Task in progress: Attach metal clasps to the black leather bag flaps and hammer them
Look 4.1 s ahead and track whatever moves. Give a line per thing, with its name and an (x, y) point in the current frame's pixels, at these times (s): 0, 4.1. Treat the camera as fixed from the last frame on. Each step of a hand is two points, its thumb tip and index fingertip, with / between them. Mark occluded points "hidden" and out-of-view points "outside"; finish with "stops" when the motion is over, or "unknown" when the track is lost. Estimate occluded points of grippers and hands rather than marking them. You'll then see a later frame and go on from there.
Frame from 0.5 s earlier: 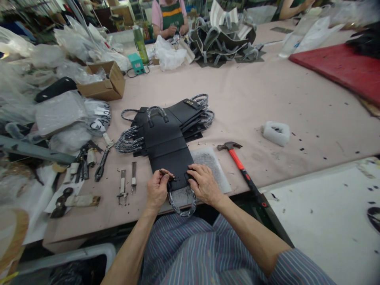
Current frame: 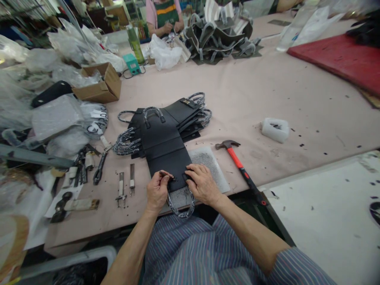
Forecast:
black leather bag panel with handles: (164, 148) outside
left hand: (167, 175)/(169, 176) outside
right hand: (189, 180)/(184, 174) (121, 234)/(85, 228)

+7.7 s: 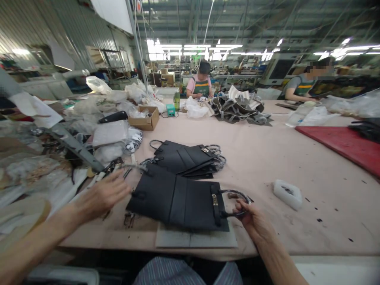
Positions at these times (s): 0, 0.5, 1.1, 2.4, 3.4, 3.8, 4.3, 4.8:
black leather bag panel with handles: (179, 201) (179, 177) (179, 182) stops
metal punch with taped shank: (130, 215) (130, 215) (130, 215) (154, 205) (155, 211) (153, 209) (155, 214) (155, 213)
left hand: (131, 180)/(135, 181) (148, 181)/(148, 179) (135, 197)/(132, 200) (162, 212)/(161, 207) (163, 214)/(161, 212) (162, 213)/(160, 211) (163, 217)/(162, 213) (163, 216)/(162, 213)
right hand: (239, 201)/(238, 201) (194, 239)/(187, 237) (182, 260)/(183, 279) (185, 225)/(184, 207) stops

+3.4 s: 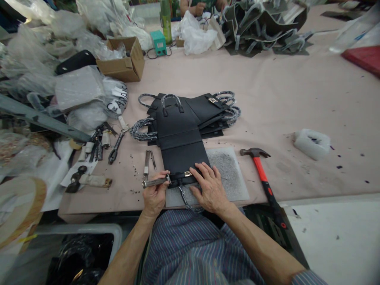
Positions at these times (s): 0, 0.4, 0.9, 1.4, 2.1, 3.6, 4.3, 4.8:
black leather bag panel with handles: (180, 143) (180, 144) (179, 143) (179, 144) (181, 143) (161, 153) (180, 141) (180, 141)
claw hammer with red and black handle: (265, 180) (265, 180) (265, 180) (265, 180) (265, 180) (199, 170) (261, 175) (261, 175)
metal punch with taped shank: (156, 182) (154, 181) (157, 185) (156, 184) (161, 177) (169, 174) (169, 174) (153, 164)
left hand: (167, 181)/(165, 178) (166, 180)/(164, 178) (168, 183)/(166, 180) (167, 182)/(166, 180) (169, 179)/(169, 177) (173, 177)/(176, 173) (173, 178)/(174, 173) (167, 167)/(166, 165)
right hand: (194, 186)/(190, 170) (194, 186)/(190, 170) (194, 186)/(190, 170) (194, 186)/(190, 170) (194, 186)/(190, 169) (226, 192)/(228, 195) (214, 174)/(213, 161) (191, 186)/(192, 168)

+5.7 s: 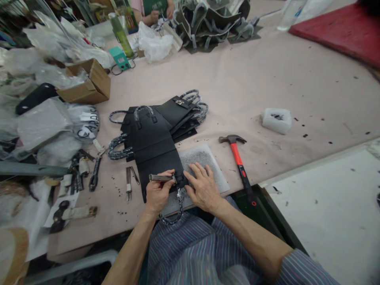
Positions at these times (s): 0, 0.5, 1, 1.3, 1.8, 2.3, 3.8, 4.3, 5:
claw hammer with red and black handle: (239, 162) (239, 162) (239, 162) (239, 162) (239, 162) (239, 162) (239, 162) (239, 164) (215, 177)
metal punch with taped shank: (161, 178) (166, 180) (166, 179) (167, 180) (167, 180) (168, 181) (178, 177) (173, 179) (174, 180)
left hand: (173, 180)/(171, 178) (174, 181)/(173, 179) (174, 180)/(174, 178) (175, 181)/(174, 178) (175, 181)/(174, 178) (176, 181)/(175, 179) (178, 179)/(180, 176) stops
right hand: (188, 186)/(183, 173) (188, 186)/(184, 172) (188, 186)/(184, 172) (188, 186)/(184, 172) (188, 186)/(184, 172) (188, 186)/(184, 172) (188, 186)/(184, 172) (236, 168)/(238, 162) (213, 193)/(231, 202)

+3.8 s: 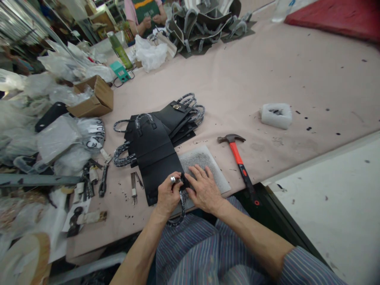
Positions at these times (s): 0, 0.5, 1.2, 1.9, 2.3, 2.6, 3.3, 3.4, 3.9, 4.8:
claw hammer with red and black handle: (239, 163) (238, 164) (202, 185) (240, 160) stops
metal punch with taped shank: (176, 180) (175, 180) (178, 178) (177, 179) (174, 180) (136, 168) (111, 194) stops
left hand: (177, 182)/(179, 179) (177, 183)/(178, 180) (178, 183)/(180, 179) (177, 184)/(179, 180) (175, 181)/(177, 178) (142, 170)/(145, 169) (162, 195)/(162, 196) (159, 196)/(161, 197) (151, 206)/(161, 202) (140, 200)/(144, 193)
right hand: (188, 188)/(183, 175) (236, 167)/(237, 161) (198, 196)/(216, 203) (235, 159)/(238, 166) (179, 193)/(179, 173) (179, 194)/(179, 173) (181, 185)/(180, 185) (179, 186)/(179, 186) (188, 185)/(183, 188) (190, 182)/(179, 179)

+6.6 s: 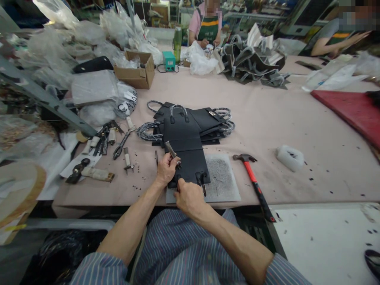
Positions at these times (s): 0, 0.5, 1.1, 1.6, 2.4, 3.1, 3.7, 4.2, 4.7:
claw hammer with red and black handle: (253, 180) (253, 180) (253, 180) (253, 180) (253, 180) (253, 180) (239, 173) (251, 175) (255, 178)
flat metal pronged punch: (172, 152) (170, 156) (172, 170) (174, 173) (181, 172) (185, 171) (187, 171) (186, 171) (176, 168)
left hand: (178, 158)/(177, 156) (179, 165)/(177, 159) (183, 174)/(181, 171) (184, 176)/(182, 173) (187, 176)/(188, 173) (188, 176)/(189, 174) (189, 176)/(189, 175) (189, 176)/(191, 172) (185, 172)/(185, 170)
right hand: (177, 193)/(179, 191) (225, 175)/(225, 172) (214, 178)/(214, 171) (214, 178)/(214, 170) (218, 179)/(216, 171) (251, 169)/(247, 178) (250, 178)/(249, 186) (246, 173)/(243, 171) (208, 180)/(202, 170)

